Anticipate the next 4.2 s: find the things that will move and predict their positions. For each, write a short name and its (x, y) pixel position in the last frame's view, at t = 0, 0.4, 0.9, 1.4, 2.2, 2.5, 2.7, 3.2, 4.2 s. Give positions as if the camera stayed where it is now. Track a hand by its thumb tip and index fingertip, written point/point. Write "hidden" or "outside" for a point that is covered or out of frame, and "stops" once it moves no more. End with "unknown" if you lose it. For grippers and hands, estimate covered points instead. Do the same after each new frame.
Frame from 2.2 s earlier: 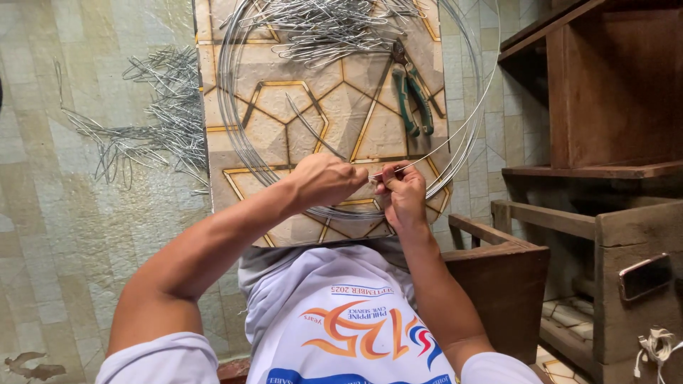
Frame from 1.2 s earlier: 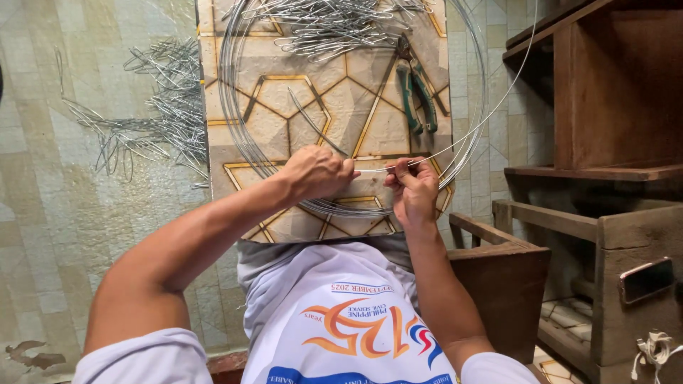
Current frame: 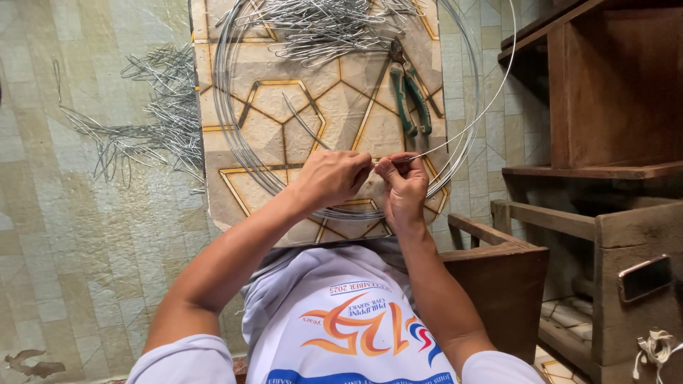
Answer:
green-handled wire cutters: (407, 85) (407, 85) (403, 82) (413, 179) (418, 200) stops
right hand: (382, 158)/(392, 159) (392, 163)/(397, 164) (396, 110)/(412, 109) (427, 194)/(418, 205) (428, 219)/(427, 229) (427, 220)/(424, 230) (427, 221)/(425, 229) (420, 223)/(416, 228) (407, 226)/(419, 209)

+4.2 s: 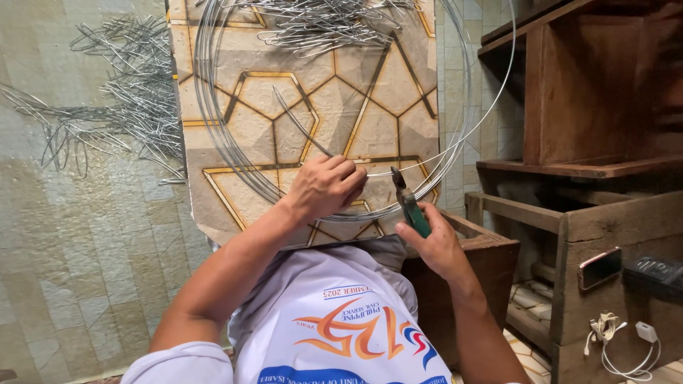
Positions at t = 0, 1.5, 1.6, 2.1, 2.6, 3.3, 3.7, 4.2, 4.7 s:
right hand: (398, 228)/(408, 209) (379, 235)/(395, 235) (382, 236)/(401, 235) (385, 223)/(397, 236) (393, 218)/(400, 235) (379, 224)/(395, 229) (388, 218)/(404, 232) (386, 218)/(402, 234) (394, 210)/(409, 228)

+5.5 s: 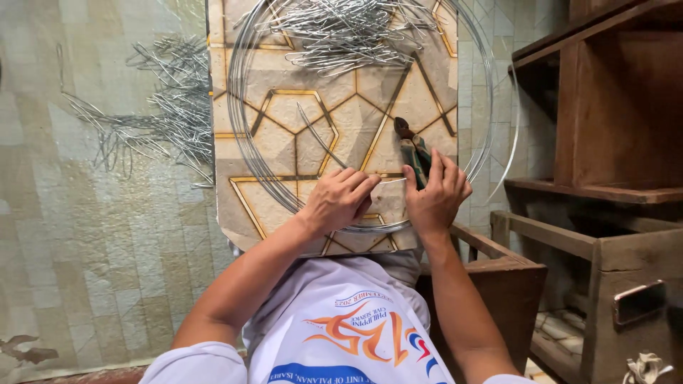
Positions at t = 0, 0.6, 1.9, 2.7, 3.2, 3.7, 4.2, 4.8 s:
small bunch of short wire lengths: (333, 156) (333, 161) (332, 161) (341, 172) (327, 133) (342, 155) stops
left hand: (372, 190)/(379, 182) (370, 186)/(372, 179) (372, 185)/(366, 184) (326, 138)/(322, 124) (314, 141)/(317, 137) (330, 158)/(333, 152) (329, 159)/(332, 155) (319, 163)/(321, 159)
right hand: (404, 166)/(433, 149) (392, 184)/(396, 157) (395, 182)/(394, 173) (402, 173)/(400, 169) (414, 166)/(409, 167) (413, 128)/(407, 127) (436, 218)/(427, 221) (407, 187)/(450, 157)

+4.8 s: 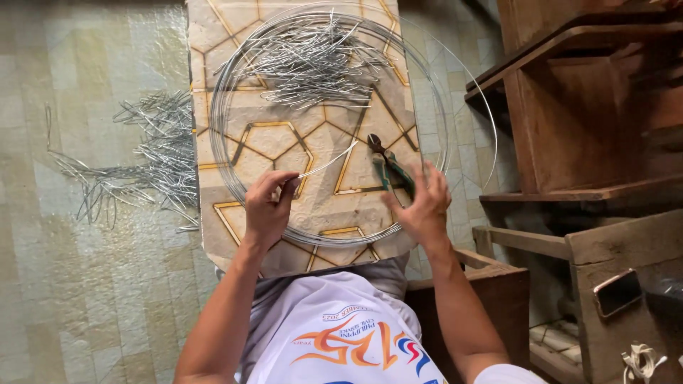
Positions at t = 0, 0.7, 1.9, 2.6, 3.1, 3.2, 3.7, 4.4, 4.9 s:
large coil of silver wire: (330, 129) (335, 128) (328, 128) (310, 123) stops
small bunch of short wire lengths: (317, 170) (291, 156) (299, 169) (320, 177) (319, 178) (313, 181) (313, 190) (322, 183) (322, 181)
left hand: (296, 178)/(298, 173) (269, 161)/(271, 157) (295, 167)/(297, 162) (301, 175)/(300, 166) (296, 171)/(293, 161) (294, 170)/(291, 159) (292, 170)/(290, 151) (304, 177)/(305, 167) (305, 175)/(305, 168)
right hand: (380, 194)/(414, 164) (435, 173)/(433, 172) (374, 197)/(372, 184) (357, 182)/(351, 180) (371, 175)/(367, 173) (373, 176)/(370, 173) (359, 179)/(355, 179) (354, 183)/(350, 182) (353, 183)/(349, 181)

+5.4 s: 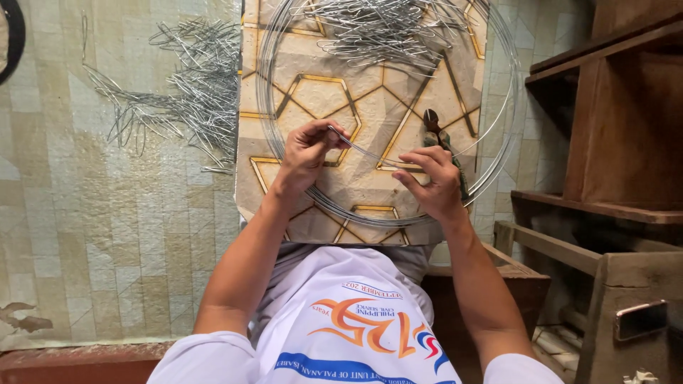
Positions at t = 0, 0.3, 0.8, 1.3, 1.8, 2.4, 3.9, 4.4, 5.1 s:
small bunch of short wire lengths: (361, 149) (363, 151) (368, 150) (355, 156) (347, 153) (345, 151) (345, 150) (346, 150) (341, 150)
left hand: (336, 133)/(340, 128) (337, 133)/(340, 130) (343, 135)/(349, 126) (379, 170)/(380, 158) (380, 168)/(375, 158) (380, 169)/(371, 160) (376, 165)/(365, 158) (379, 163)/(368, 157) (371, 163)/(359, 157)
right hand: (396, 172)/(401, 158) (398, 166)/(398, 158) (402, 162)/(404, 163) (390, 165)/(394, 167) (382, 167)/(387, 168) (380, 168)/(383, 166) unknown

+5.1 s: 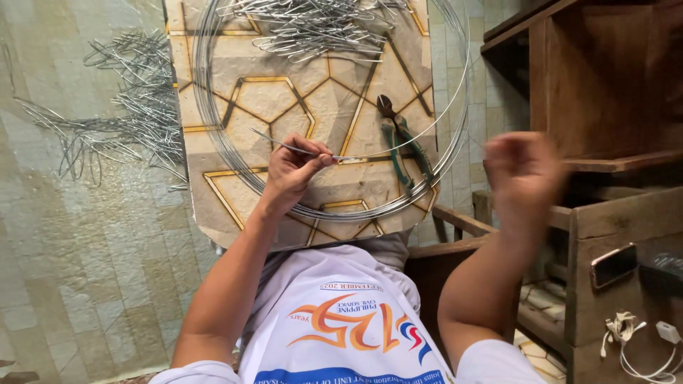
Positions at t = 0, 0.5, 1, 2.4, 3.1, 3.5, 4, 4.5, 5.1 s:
large coil of silver wire: (332, 92) (342, 83) (341, 84) (343, 67) (335, 65) (342, 64) (337, 69) (340, 69) (332, 68)
small bunch of short wire lengths: (297, 149) (300, 147) (303, 150) (296, 146) (297, 149) (296, 151) (295, 153) (295, 157) (335, 189)
left hand: (331, 158)/(317, 153) (332, 155)/(319, 151) (332, 156)/(321, 150) (327, 158)/(315, 150) (332, 165)/(322, 157) (334, 166)/(323, 159) (334, 165)/(322, 159) (332, 162)/(321, 162) (335, 178)/(340, 182)
right hand: (484, 147)/(493, 149) (395, 160)/(411, 149) (472, 93)/(485, 92) (475, 124)/(491, 113) (355, 165)/(352, 165) (357, 164)/(355, 165) (356, 167)/(354, 170) (354, 161)/(351, 165) (347, 161)/(349, 163)

